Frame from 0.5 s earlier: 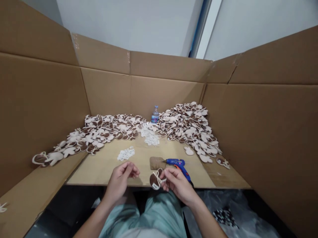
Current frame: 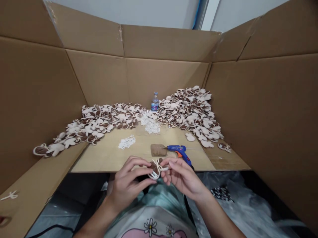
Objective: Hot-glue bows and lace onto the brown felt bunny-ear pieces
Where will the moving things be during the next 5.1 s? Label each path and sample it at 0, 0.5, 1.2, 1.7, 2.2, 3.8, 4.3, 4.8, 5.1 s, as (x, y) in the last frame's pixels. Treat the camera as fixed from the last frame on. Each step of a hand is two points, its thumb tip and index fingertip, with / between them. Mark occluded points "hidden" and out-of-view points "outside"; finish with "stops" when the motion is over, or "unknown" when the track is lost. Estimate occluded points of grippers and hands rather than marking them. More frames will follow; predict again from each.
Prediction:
brown felt bunny piece with bow: (156, 169) (153, 174) (155, 173) (162, 174) hidden hidden hidden hidden hidden
white-backed felt bunny piece: hidden hidden hidden hidden hidden (172, 131) (167, 136) hidden hidden
left hand: (152, 178)/(154, 171) (147, 178)/(149, 175) (146, 179)/(155, 177) (128, 159)/(129, 158) (125, 153)/(126, 156) (104, 141)/(107, 137) (104, 142)/(106, 139) (105, 141)/(105, 139) (105, 138)/(104, 137)
right hand: (168, 163)/(161, 165) (171, 188)/(159, 171) (169, 183)/(158, 172) (164, 166)/(163, 172) (178, 154)/(178, 137) (172, 137)/(172, 134) (168, 137)/(168, 136) unknown

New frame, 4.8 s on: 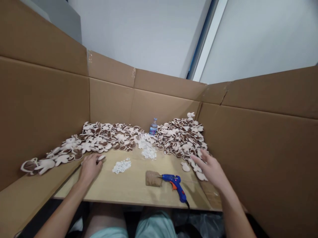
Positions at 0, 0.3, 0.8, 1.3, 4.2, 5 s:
blue hot glue gun: (175, 181) (175, 181) (177, 179) (176, 172) (176, 181) (176, 181)
brown felt bunny piece with bow: (100, 158) (100, 156) (110, 161) (126, 172) (120, 174) (120, 174)
left hand: (102, 160)/(103, 158) (104, 157)/(102, 155) (114, 162)/(109, 161) (127, 172)/(123, 168) unknown

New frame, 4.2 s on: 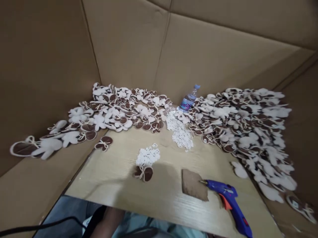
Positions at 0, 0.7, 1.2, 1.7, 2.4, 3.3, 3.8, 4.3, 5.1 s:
blue hot glue gun: (228, 195) (228, 195) (228, 195) (224, 190) (230, 202) (247, 237) outside outside (251, 225)
brown felt bunny piece with bow: (144, 173) (144, 173) (144, 173) (144, 172) (153, 183) (206, 229) outside outside (191, 215)

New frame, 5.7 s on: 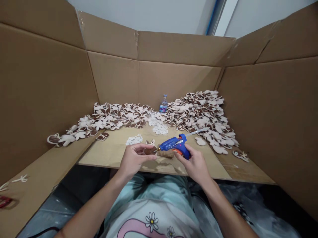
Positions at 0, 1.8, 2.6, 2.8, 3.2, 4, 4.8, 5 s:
blue hot glue gun: (177, 145) (186, 152) stops
brown felt bunny piece with bow: (150, 149) (121, 135) (133, 136) (131, 137) (127, 136) (145, 142) (154, 147) (155, 148)
small white lace piece: hidden hidden hidden hidden (139, 147) (160, 151) (172, 156) (167, 160)
left hand: (158, 158)/(154, 148) (131, 137)/(126, 133) (143, 138)/(139, 134) (140, 139)/(137, 135) (135, 140)/(133, 135) (151, 152)/(149, 143) (161, 160)/(161, 149) (163, 162)/(162, 150)
right hand: (175, 152)/(177, 154) (184, 157)/(187, 158) (150, 156)/(146, 157) (142, 151)/(142, 155) (142, 147)/(140, 148) (160, 151)/(161, 148) (170, 156)/(171, 156) (170, 159)/(168, 158)

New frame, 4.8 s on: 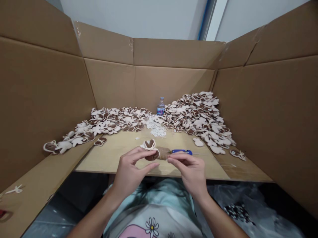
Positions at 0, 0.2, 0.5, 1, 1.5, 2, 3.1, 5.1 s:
blue hot glue gun: (186, 153) (186, 153) (186, 153) (186, 153) (186, 153) (186, 153) (186, 153) (183, 143)
brown felt bunny piece with bow: (151, 150) (152, 152) (154, 154) (155, 156) (158, 157) (162, 160) (165, 189) hidden
brown felt bunny piece with bow: (100, 141) (100, 141) (100, 141) (100, 141) (100, 141) (100, 141) (100, 141) (126, 139)
small white lace piece: (168, 159) (164, 163) (162, 163) (162, 163) (162, 165) hidden hidden hidden
left hand: (158, 163)/(158, 153) (160, 165)/(159, 154) (159, 165)/(160, 157) (158, 164)/(162, 161) (160, 167)/(165, 164) (161, 170)/(169, 169) (153, 164)/(153, 157) (129, 143)/(126, 139)
right hand: (167, 159)/(168, 159) (167, 162)/(164, 161) (166, 165)/(166, 165) (165, 165)/(168, 166) (163, 171)/(169, 162) (162, 177)/(168, 160) (164, 184)/(167, 184) (186, 149)/(184, 149)

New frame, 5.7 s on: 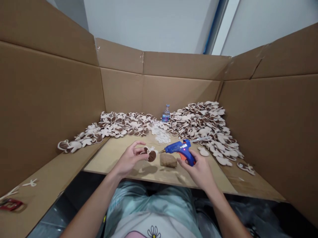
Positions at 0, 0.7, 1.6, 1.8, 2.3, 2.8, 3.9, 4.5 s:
blue hot glue gun: (182, 149) (180, 151) (182, 152) (182, 152) (183, 151) (191, 155) (174, 162) (174, 162)
brown felt bunny piece with bow: (149, 155) (151, 153) (150, 154) (150, 154) (150, 154) (147, 152) (134, 148) (134, 148)
left hand: (150, 154)/(148, 145) (153, 152)/(153, 146) (152, 152)/(153, 146) (152, 152)/(153, 146) (152, 152)/(153, 146) (149, 150)/(149, 144) (140, 145)/(139, 144) (139, 146)/(138, 143)
right hand: (178, 158)/(182, 159) (178, 160)/(180, 160) (181, 160)/(182, 161) (181, 160)/(182, 160) (183, 160)/(183, 156) (189, 160)/(190, 164) (150, 147)/(150, 144) (152, 149)/(152, 147)

